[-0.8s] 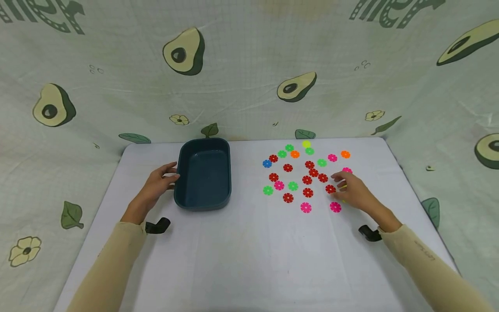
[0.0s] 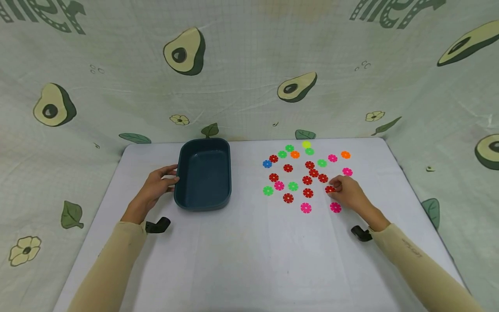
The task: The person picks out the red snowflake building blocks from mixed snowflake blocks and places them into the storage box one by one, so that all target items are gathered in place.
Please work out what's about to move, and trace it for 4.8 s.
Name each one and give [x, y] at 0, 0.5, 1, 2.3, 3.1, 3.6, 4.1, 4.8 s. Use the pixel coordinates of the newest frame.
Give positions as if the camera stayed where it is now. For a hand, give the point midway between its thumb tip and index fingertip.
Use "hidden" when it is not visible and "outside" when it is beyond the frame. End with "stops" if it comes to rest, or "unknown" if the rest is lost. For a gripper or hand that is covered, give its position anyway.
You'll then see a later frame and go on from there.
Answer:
red snowflake block: [330, 189] [328, 191] [320, 186] [252, 173] [219, 164] [204, 160] [198, 160] [199, 163]
right hand: [333, 192] [334, 193] [324, 185] [255, 172] [220, 163] [205, 161] [200, 160] [200, 160]

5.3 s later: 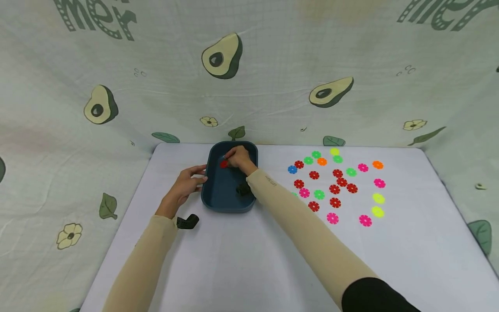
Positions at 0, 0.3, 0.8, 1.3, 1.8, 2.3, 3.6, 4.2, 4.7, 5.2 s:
right hand: [226, 161] [224, 160] [228, 163] [252, 175] [286, 188] [318, 196] [361, 187] [358, 186] stops

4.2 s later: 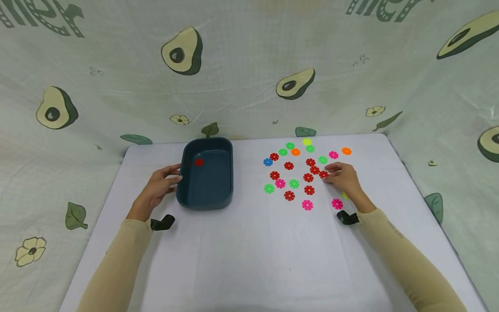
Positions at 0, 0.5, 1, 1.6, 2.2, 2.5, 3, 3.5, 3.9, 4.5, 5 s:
red snowflake block: [324, 174] [323, 175] [322, 177] [306, 174] [277, 173] [263, 172] [246, 170] [227, 169] [215, 169] [201, 167] [198, 168]
right hand: [328, 174] [326, 176] [326, 176] [310, 172] [281, 172] [267, 170] [246, 169] [227, 167] [215, 167] [201, 167] [198, 168]

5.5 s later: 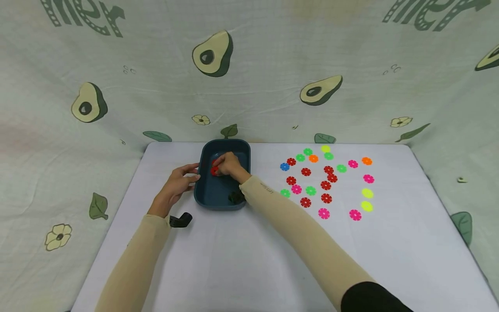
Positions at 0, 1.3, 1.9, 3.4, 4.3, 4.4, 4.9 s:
right hand: [215, 171] [215, 168] [217, 168] [287, 186] [332, 193] [335, 194] [336, 197]

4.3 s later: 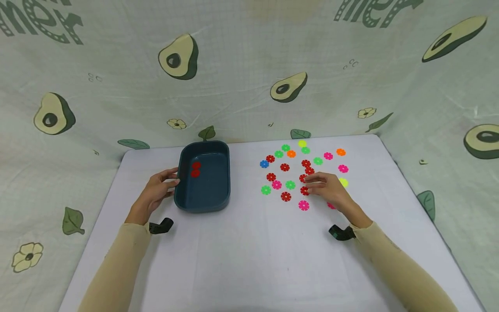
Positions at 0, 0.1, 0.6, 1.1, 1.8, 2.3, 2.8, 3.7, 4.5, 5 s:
red snowflake block: [305, 191] [305, 191] [305, 191] [305, 190] [303, 191] [295, 187] [276, 180] [235, 175] [210, 177] [199, 176]
right hand: [309, 185] [311, 186] [313, 189] [307, 189] [306, 192] [298, 187] [278, 179] [235, 173] [209, 175] [198, 176]

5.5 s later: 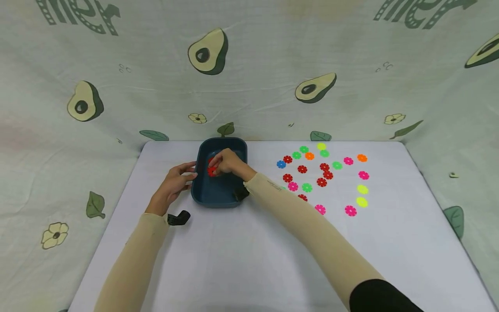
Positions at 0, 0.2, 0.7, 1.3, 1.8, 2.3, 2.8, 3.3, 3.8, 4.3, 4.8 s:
right hand: [212, 172] [212, 173] [211, 177] [211, 177] [210, 175] [218, 167] [239, 162] [274, 172] [297, 185] [306, 193] [304, 197]

